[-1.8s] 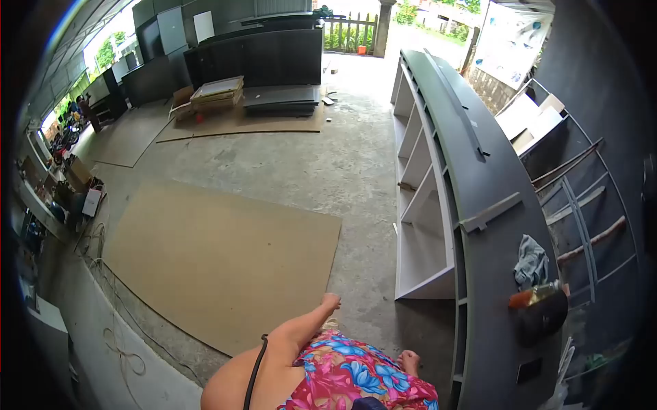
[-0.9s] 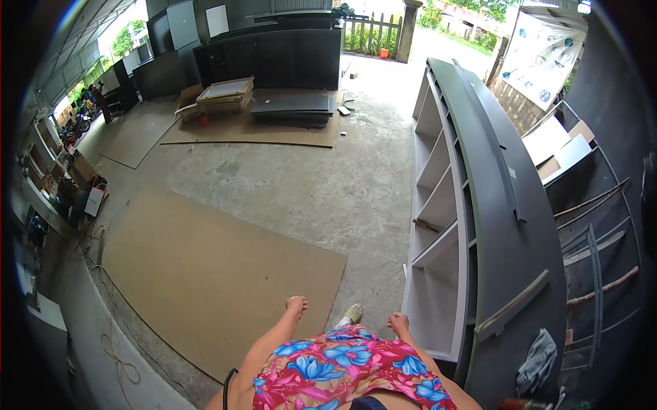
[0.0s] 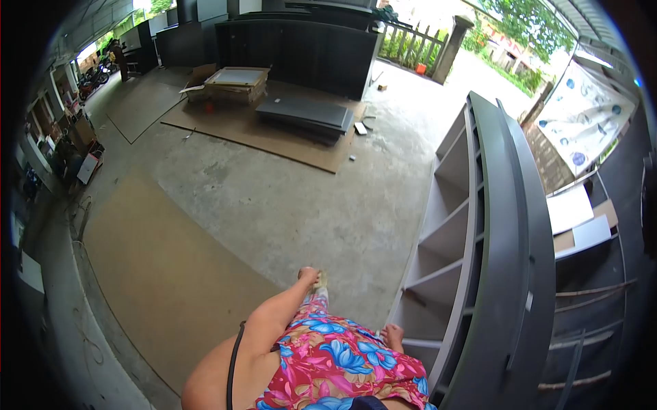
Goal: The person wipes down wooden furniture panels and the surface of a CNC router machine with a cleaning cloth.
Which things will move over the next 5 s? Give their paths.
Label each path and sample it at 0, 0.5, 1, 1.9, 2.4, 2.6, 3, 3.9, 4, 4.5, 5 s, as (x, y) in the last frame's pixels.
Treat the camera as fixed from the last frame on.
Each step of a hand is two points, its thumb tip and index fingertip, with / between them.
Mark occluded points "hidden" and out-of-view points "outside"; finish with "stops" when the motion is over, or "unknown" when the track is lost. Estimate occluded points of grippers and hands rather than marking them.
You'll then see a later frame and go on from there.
left hand: (316, 271)/(317, 272) (320, 216)/(322, 219) (329, 193)/(330, 195) (341, 154)/(341, 156) (358, 156)/(358, 162) (366, 156)/(365, 159) (377, 167)/(375, 173) (375, 187)/(373, 191) (372, 192)/(371, 197) (387, 214)/(385, 218) (378, 241)/(374, 244)
right hand: (386, 325)/(384, 325) (395, 253)/(394, 253) (410, 227)/(408, 228) (407, 203)/(406, 205) (422, 186)/(424, 190) (433, 200)/(437, 204) (483, 206)/(485, 208) (508, 297)/(510, 300) (508, 308)/(511, 311) outside outside

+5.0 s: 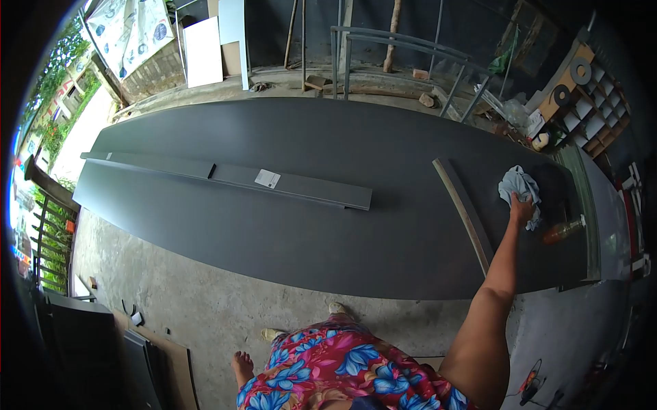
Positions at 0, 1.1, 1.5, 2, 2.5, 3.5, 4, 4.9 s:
light blue-grey cleaning cloth: (519, 190) (315, 40) (99, 193) (112, 284) (122, 317) (135, 363) (124, 373) (131, 401)
left hand: (234, 351)/(239, 350) (251, 370)/(253, 369) (232, 393)/(233, 392) outside outside outside outside outside
right hand: (514, 192)/(531, 194) (339, 52)/(344, 46) (109, 202)/(119, 176) (115, 286)/(114, 276) (123, 316)/(122, 312) (135, 363)/(135, 359) (125, 374)/(123, 368) (134, 403)/(130, 399)

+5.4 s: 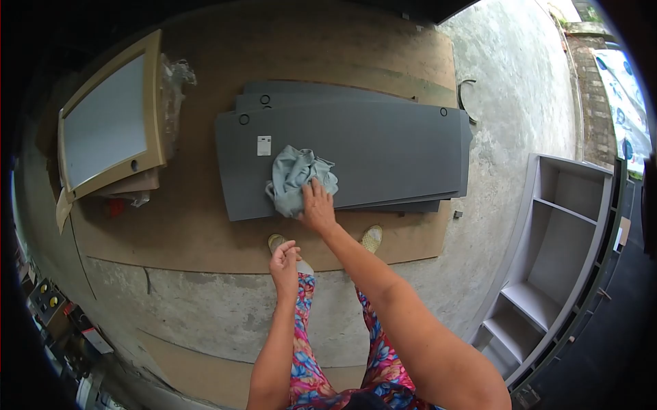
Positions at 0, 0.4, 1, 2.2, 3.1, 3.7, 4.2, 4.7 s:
light blue-grey cleaning cloth: (299, 178) (294, 161) (468, 168) (299, 153) (461, 172) (459, 178) (457, 190) (457, 193)
grey panel with white label: (342, 156) (342, 156) (342, 156) (342, 156) (353, 156) (350, 155) (349, 161) (346, 172)
left hand: (292, 248)/(294, 243) (308, 219)/(308, 213) (320, 216)/(320, 197) (311, 249)/(306, 224) (229, 200)/(226, 205) (225, 194)/(217, 195) (224, 196)/(214, 197) (228, 211)/(224, 214)
right hand: (300, 215)/(306, 188) (291, 195)/(289, 166) (466, 173)/(472, 171) (321, 169)/(307, 157) (455, 178)/(467, 177) (455, 183)/(463, 183) (452, 196)/(460, 194) (454, 199)/(462, 198)

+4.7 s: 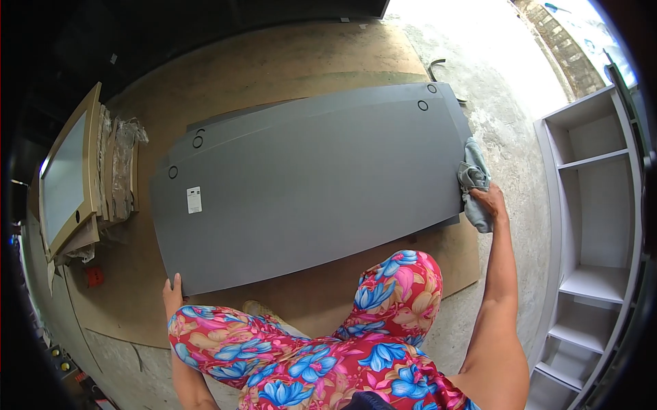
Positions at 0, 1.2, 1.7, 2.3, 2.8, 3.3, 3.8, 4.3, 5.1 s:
light blue-grey cleaning cloth: (474, 181) (455, 142) (361, 85) (486, 158) (410, 104) (175, 157) (326, 121) (479, 246) (458, 217)
grey panel with white label: (310, 197) (311, 212) (311, 212) (313, 209) (299, 201) (295, 203) (308, 208) (315, 206) (322, 175)
left hand: (176, 272)/(178, 277) (166, 275)/(175, 284) (164, 274)/(174, 282) (162, 274)/(169, 282) (166, 273)/(172, 281) (173, 270)/(179, 280) (171, 269)/(176, 276) (163, 274)/(172, 280) (166, 245)/(164, 254)
right hand: (473, 191)/(483, 187) (447, 144)/(458, 141) (376, 104)/(375, 86) (487, 173)/(492, 171) (413, 110)/(416, 98) (181, 163)/(176, 161) (352, 134)/(344, 119) (491, 241)/(487, 239) (473, 209)/(466, 203)

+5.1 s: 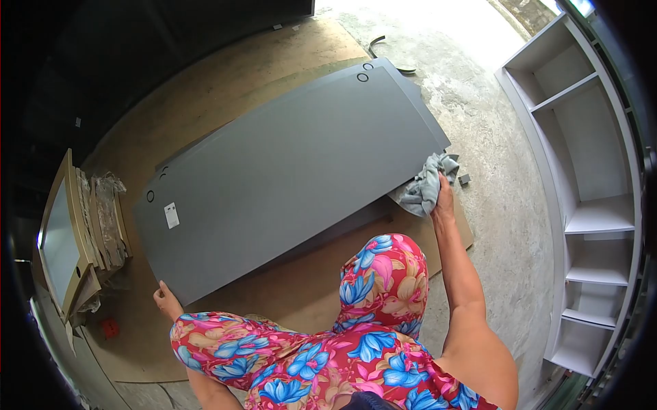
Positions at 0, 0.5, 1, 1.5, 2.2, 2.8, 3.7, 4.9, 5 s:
light blue-grey cleaning cloth: (426, 184) (424, 168) (425, 164) (342, 195) (428, 153) (442, 145) (443, 158) (465, 217) (465, 217)
grey panel with white label: (284, 179) (281, 172) (279, 167) (281, 160) (279, 167) (257, 171) (250, 179) (289, 162) (308, 160)
left hand: (160, 280)/(161, 289) (161, 273)/(162, 280) (165, 264)/(155, 265) (189, 273)/(157, 260) (187, 275)/(157, 263) (205, 296)/(164, 278) (194, 289)/(157, 268) (153, 273)/(161, 272) (159, 272)/(165, 277)
right hand: (439, 172)/(430, 168) (433, 157)/(427, 157) (432, 154)/(430, 153) (367, 219)/(359, 197) (429, 159)/(444, 153) (440, 130)/(444, 131) (441, 141)/(447, 145) (455, 165)/(455, 169) (451, 143)/(448, 149)

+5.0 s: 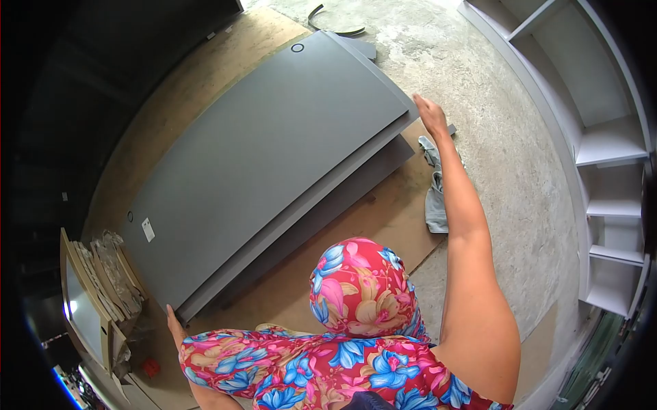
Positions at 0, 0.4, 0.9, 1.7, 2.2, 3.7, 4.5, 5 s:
grey panel with white label: (259, 162) (258, 163) (253, 169) (252, 170) (251, 169) (221, 192) (212, 198) (216, 202)
plain grey panel: (303, 206) (299, 211) (293, 219) (293, 221) (298, 224) (270, 247) (255, 247) (260, 253)
left hand: (167, 305)/(176, 307) (160, 316)/(173, 309) (171, 315)/(179, 306) (171, 314)/(178, 306) (164, 312)/(176, 307) (156, 302)/(165, 299) (159, 292)/(158, 294) (167, 301)/(165, 302)
right hand: (414, 95)/(416, 102) (415, 92)/(406, 97) (409, 100)/(398, 102) (414, 106)/(399, 110) (418, 103)/(401, 112) (416, 88)/(413, 91) (399, 93)/(403, 87) (404, 96)/(406, 90)

